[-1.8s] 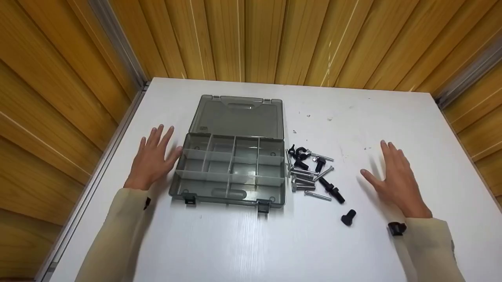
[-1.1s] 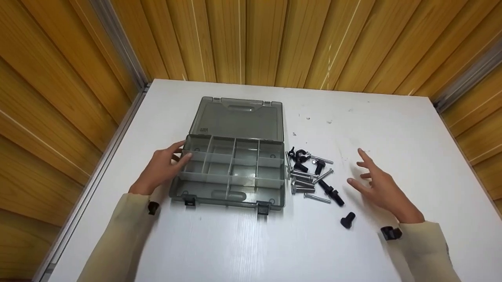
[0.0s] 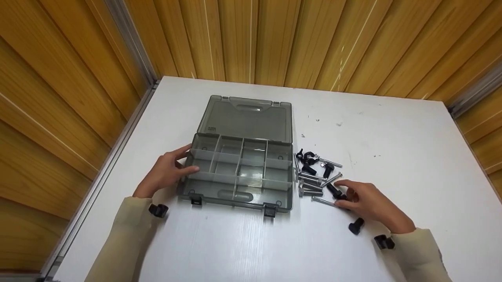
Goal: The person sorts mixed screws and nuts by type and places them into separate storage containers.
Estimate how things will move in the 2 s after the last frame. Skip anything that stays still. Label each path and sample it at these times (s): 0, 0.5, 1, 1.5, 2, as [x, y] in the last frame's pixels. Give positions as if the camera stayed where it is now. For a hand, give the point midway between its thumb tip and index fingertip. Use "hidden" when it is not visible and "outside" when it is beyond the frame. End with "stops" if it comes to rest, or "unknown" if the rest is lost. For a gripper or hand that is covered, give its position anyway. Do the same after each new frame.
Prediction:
black hex bolt: [345, 199] [345, 198] [346, 193] [335, 176] [300, 162]
right hand: [338, 197] [338, 198] [343, 196] [333, 183] [299, 168]

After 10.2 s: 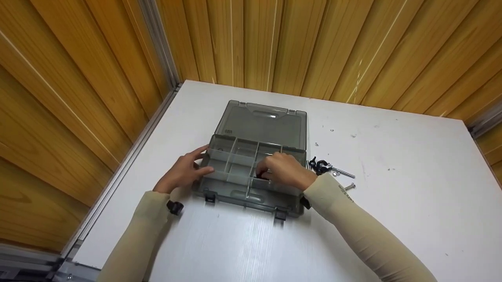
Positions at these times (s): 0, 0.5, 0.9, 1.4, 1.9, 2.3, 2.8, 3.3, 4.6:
right hand: [263, 179] [263, 177] [277, 167] [323, 159] [340, 170] [340, 173] [340, 174] [341, 174] [346, 203]

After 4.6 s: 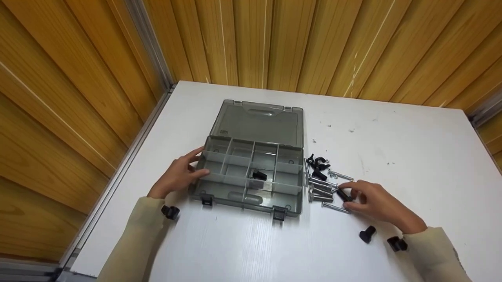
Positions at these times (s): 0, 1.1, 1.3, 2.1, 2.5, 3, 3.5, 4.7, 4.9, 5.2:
black hex bolt: [344, 196] [346, 193] [346, 191] [342, 188] [342, 188] [342, 181] [327, 165] [275, 163] [270, 164] [270, 166]
right hand: [345, 201] [349, 198] [350, 196] [344, 191] [344, 194] [343, 186] [329, 171] [278, 171] [271, 171] [272, 174]

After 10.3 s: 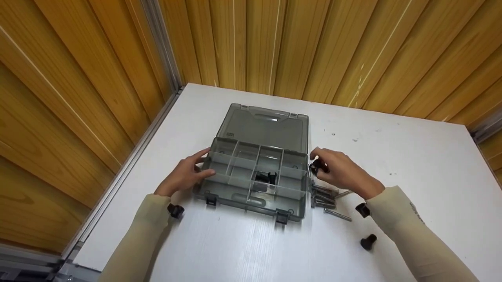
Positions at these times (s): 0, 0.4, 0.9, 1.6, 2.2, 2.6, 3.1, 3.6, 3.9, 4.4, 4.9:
black hex bolt: [318, 164] [305, 162] [289, 164] [273, 169] [268, 175] stops
right hand: [320, 169] [304, 168] [288, 172] [272, 177] [270, 181] [270, 185] [276, 183] [273, 180] [285, 177] [325, 192] [355, 228]

